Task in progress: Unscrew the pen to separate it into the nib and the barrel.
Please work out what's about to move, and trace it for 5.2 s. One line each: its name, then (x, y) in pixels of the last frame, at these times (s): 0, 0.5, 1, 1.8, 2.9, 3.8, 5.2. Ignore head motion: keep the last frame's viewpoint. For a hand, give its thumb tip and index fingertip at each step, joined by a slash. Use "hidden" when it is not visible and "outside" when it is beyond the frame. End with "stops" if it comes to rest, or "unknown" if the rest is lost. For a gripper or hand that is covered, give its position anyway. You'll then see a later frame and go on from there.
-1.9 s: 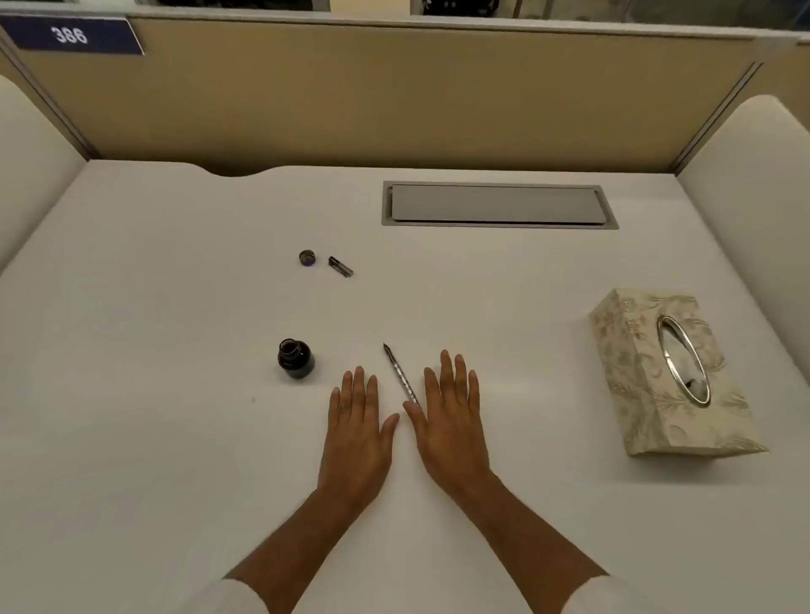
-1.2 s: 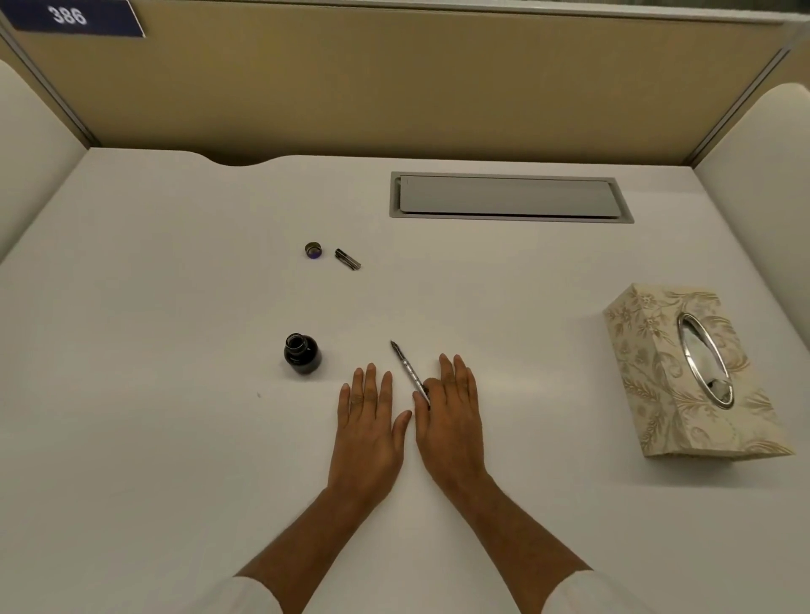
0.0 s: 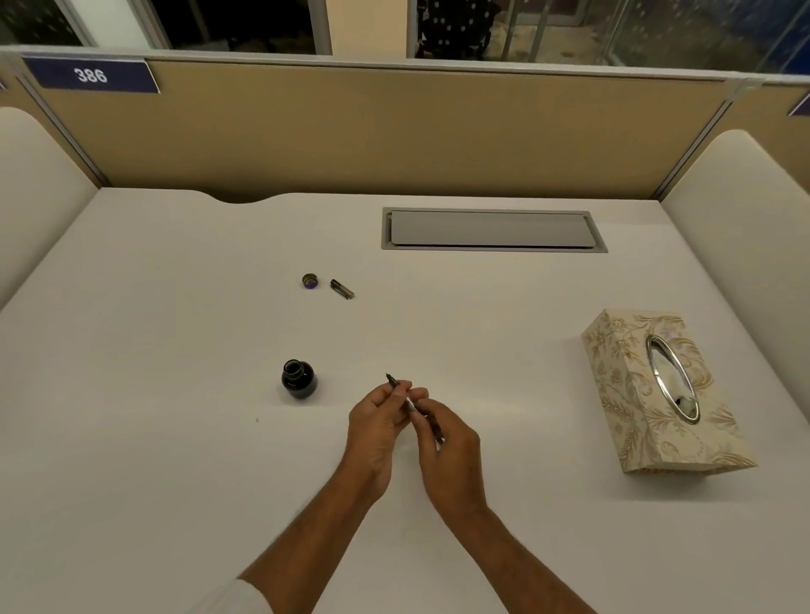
black pen nib section with red-tipped converter: (400, 389) (406, 391) (409, 392) (398, 396) (385, 391) (381, 395) (362, 351)
silver patterned pen barrel: (428, 424) (418, 414) (425, 420) (425, 442) (418, 439) (400, 459) (403, 413)
left hand: (402, 388)/(411, 388) (409, 398)/(417, 391) (416, 396)/(419, 394) (403, 398)/(408, 393) (389, 388)/(395, 385) (386, 392)/(395, 389) (354, 333)/(359, 330)
right hand: (420, 414)/(412, 399) (422, 416)/(412, 404) (417, 416)/(412, 427) (419, 411)/(414, 423) (407, 430)/(407, 424) (387, 439)/(381, 437) (399, 412)/(399, 409)

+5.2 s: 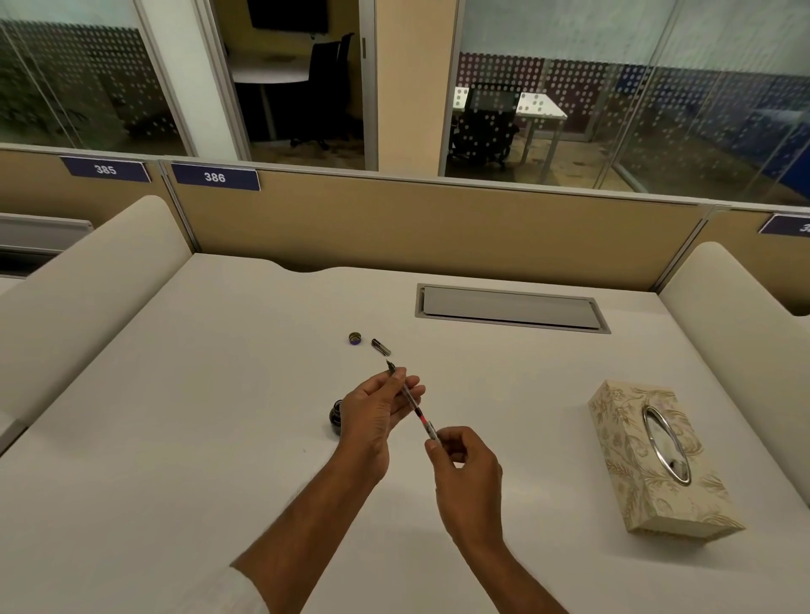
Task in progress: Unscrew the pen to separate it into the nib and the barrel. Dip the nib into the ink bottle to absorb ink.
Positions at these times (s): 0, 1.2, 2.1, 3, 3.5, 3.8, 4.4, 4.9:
black pen nib section with red-tipped converter: (405, 391) (393, 430) (390, 441) (357, 418) (362, 411) (355, 404) (349, 407) (345, 404)
silver patterned pen barrel: (437, 441) (430, 443) (425, 454) hidden hidden hidden hidden hidden
left hand: (404, 374)/(406, 374) (393, 405)/(397, 406) (388, 416)/(394, 418) (355, 410)/(365, 410) (360, 407)/(376, 406) (358, 402)/(371, 400) (348, 406)/(362, 403) (346, 403)/(358, 399)
right hand: (434, 440)/(434, 437) (433, 459)/(434, 457) (433, 458)/(439, 449) (377, 427)/(370, 447) (375, 412)/(376, 427) (367, 405)/(366, 414) (364, 412)/(362, 414) (354, 404)/(353, 404)

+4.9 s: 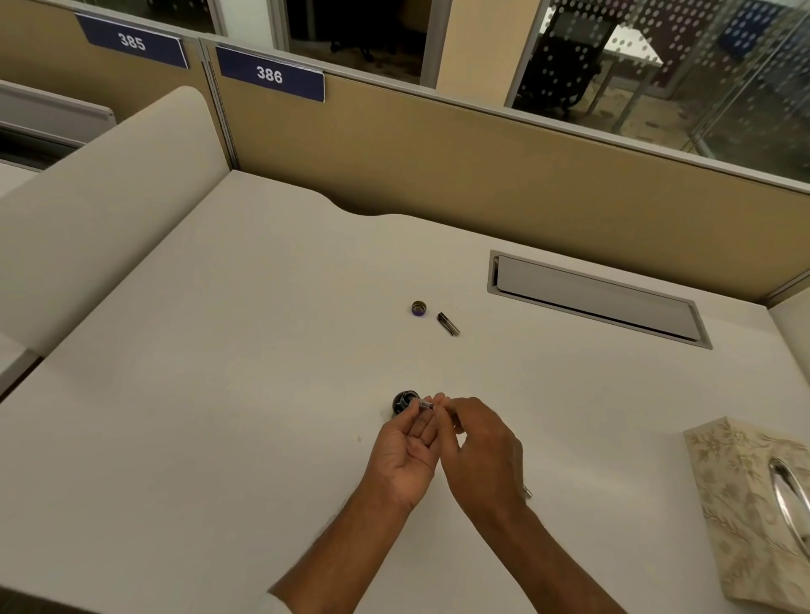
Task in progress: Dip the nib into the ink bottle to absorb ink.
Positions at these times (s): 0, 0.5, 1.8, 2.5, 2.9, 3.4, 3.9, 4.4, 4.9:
right hand: (442, 412)/(441, 411) (442, 405)/(439, 404) (443, 398)/(437, 397) (444, 392)/(446, 407) (440, 397)/(440, 400) (441, 397)/(440, 404) (438, 392)/(439, 400) (441, 394)/(432, 392) (445, 399)/(432, 391)

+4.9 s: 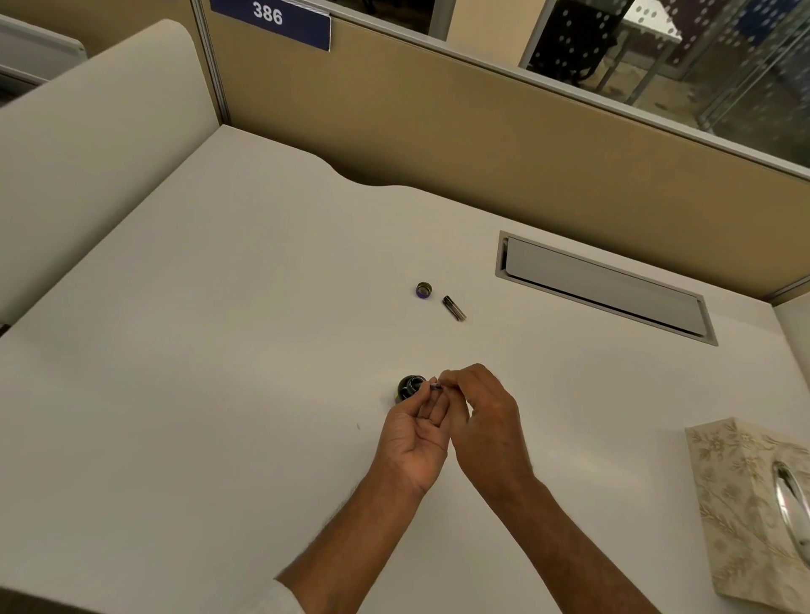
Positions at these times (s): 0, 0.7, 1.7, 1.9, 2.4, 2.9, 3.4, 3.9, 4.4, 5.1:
right hand: (455, 393)/(441, 384) (455, 390)/(441, 384) (453, 391)/(451, 401) (450, 386)/(448, 391) (452, 383)/(449, 389) (456, 383)/(449, 384) (455, 382)/(448, 380) (458, 381)/(448, 371) (459, 386)/(447, 380) (461, 385)/(449, 380)

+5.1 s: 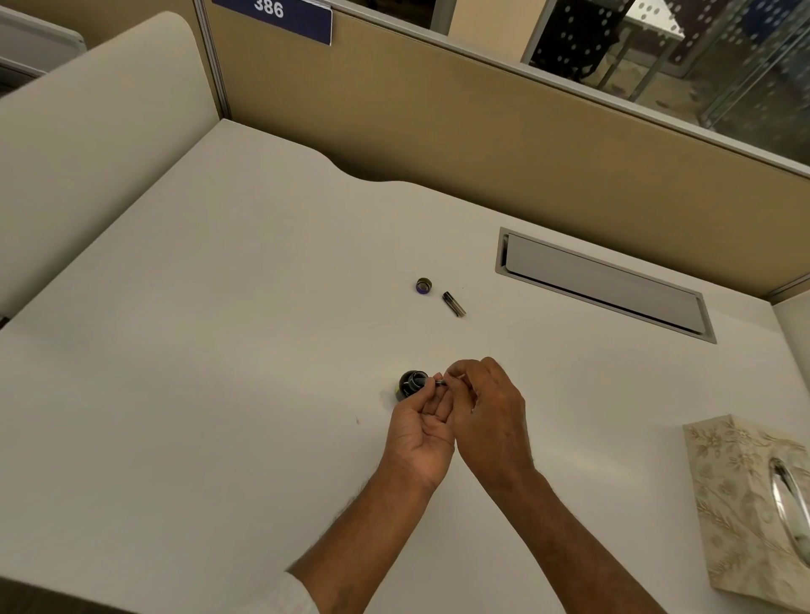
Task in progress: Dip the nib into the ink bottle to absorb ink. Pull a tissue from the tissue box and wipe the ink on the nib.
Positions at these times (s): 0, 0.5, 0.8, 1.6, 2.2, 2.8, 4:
black pen nib section with red-tipped converter: (438, 382) (438, 383) (439, 384) (446, 387) (454, 407) (494, 418) (649, 502)
left hand: (441, 382)/(450, 376) (442, 382)/(450, 376) (443, 382)/(452, 376) (445, 385)/(456, 380) (444, 396)/(451, 391) (495, 411)/(495, 404) (658, 484)/(657, 484)
right hand: (460, 380)/(449, 375) (457, 379)/(450, 376) (457, 379)/(450, 376) (472, 388)/(466, 386) (474, 428)/(473, 426) (506, 454)/(507, 454) (768, 532)/(775, 535)

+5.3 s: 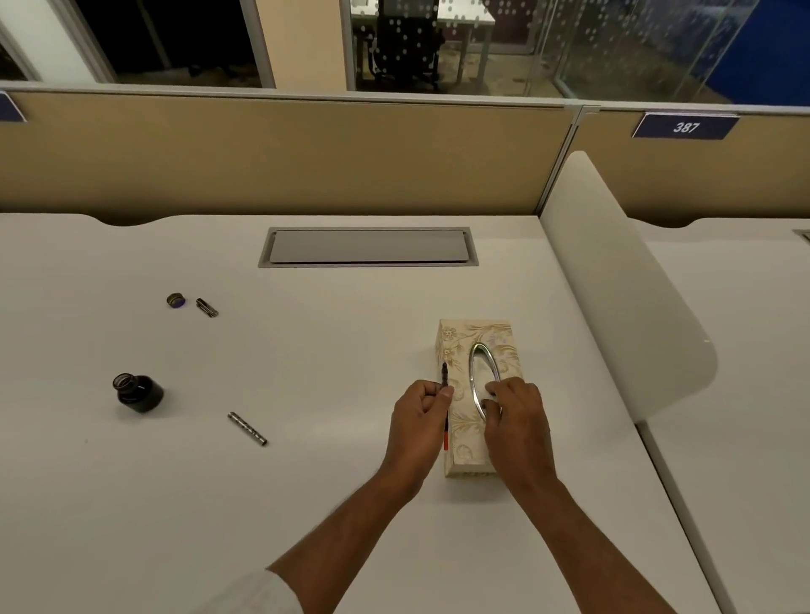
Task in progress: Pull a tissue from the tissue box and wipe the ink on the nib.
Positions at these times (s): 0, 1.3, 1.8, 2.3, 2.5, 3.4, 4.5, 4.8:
black pen nib section with red-tipped converter: (445, 405) (422, 404) (334, 431) (280, 447) (263, 454) (231, 501) (213, 482) (213, 484)
ink-stained white tissue: hidden (432, 369) (349, 385) (260, 388) (231, 398) (216, 444) (212, 441) (208, 444)
left hand: (447, 387)/(451, 404) (421, 387)/(429, 389) (338, 409)/(351, 409) (278, 424)/(293, 418) (260, 430)/(276, 421) (230, 463)/(253, 457) (224, 467)/(214, 454) (223, 469)/(223, 455)
right hand: (494, 407)/(487, 391) (453, 387)/(451, 380) (371, 397)/(357, 367) (283, 399)/(259, 388) (251, 409)/(226, 394) (223, 430)/(217, 427) (221, 425)/(215, 428) (216, 431)/(210, 432)

